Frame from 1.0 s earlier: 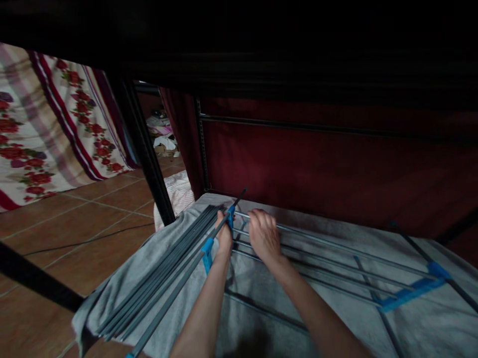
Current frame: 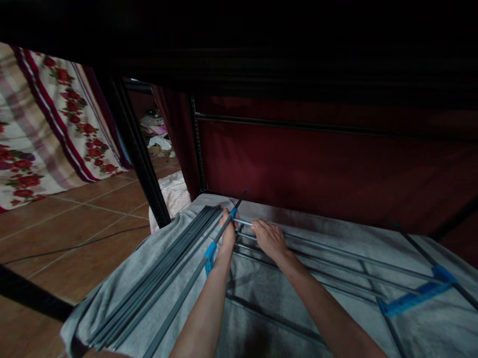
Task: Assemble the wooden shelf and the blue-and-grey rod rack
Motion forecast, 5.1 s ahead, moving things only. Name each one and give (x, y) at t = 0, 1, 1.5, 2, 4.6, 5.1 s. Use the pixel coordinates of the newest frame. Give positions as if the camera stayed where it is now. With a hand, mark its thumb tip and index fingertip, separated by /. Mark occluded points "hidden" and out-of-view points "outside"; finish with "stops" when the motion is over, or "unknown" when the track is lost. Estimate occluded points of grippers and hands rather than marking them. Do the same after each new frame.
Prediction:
blue-and-grey rod rack: (306, 266) (303, 265) (305, 266) (305, 266) (296, 264) (293, 264)
left hand: (227, 209)/(235, 222) (222, 208)/(231, 218) (225, 208)/(231, 219) (226, 208)/(231, 219) (219, 212)/(226, 216) (261, 267)/(266, 266)
right hand: (253, 229)/(253, 230) (249, 227)/(248, 228) (251, 227)/(250, 228) (251, 227)/(250, 228) (378, 313)/(376, 302) (379, 312)/(377, 300)

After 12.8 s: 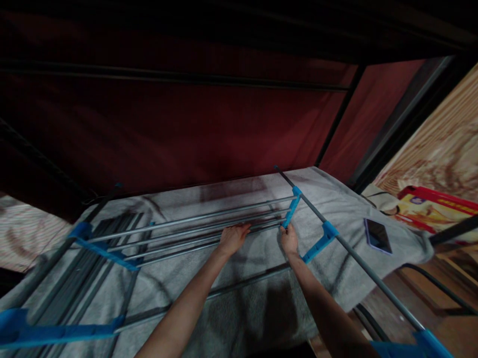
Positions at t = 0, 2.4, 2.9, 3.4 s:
left hand: (249, 231)/(251, 226) (235, 244)/(237, 239) stops

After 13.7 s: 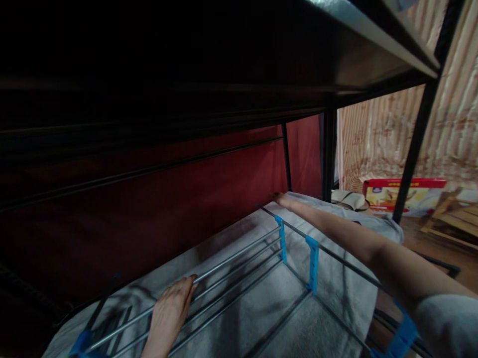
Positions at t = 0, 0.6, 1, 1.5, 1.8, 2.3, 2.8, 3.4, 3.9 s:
right hand: (268, 195)/(267, 203) (272, 216)/(271, 224) stops

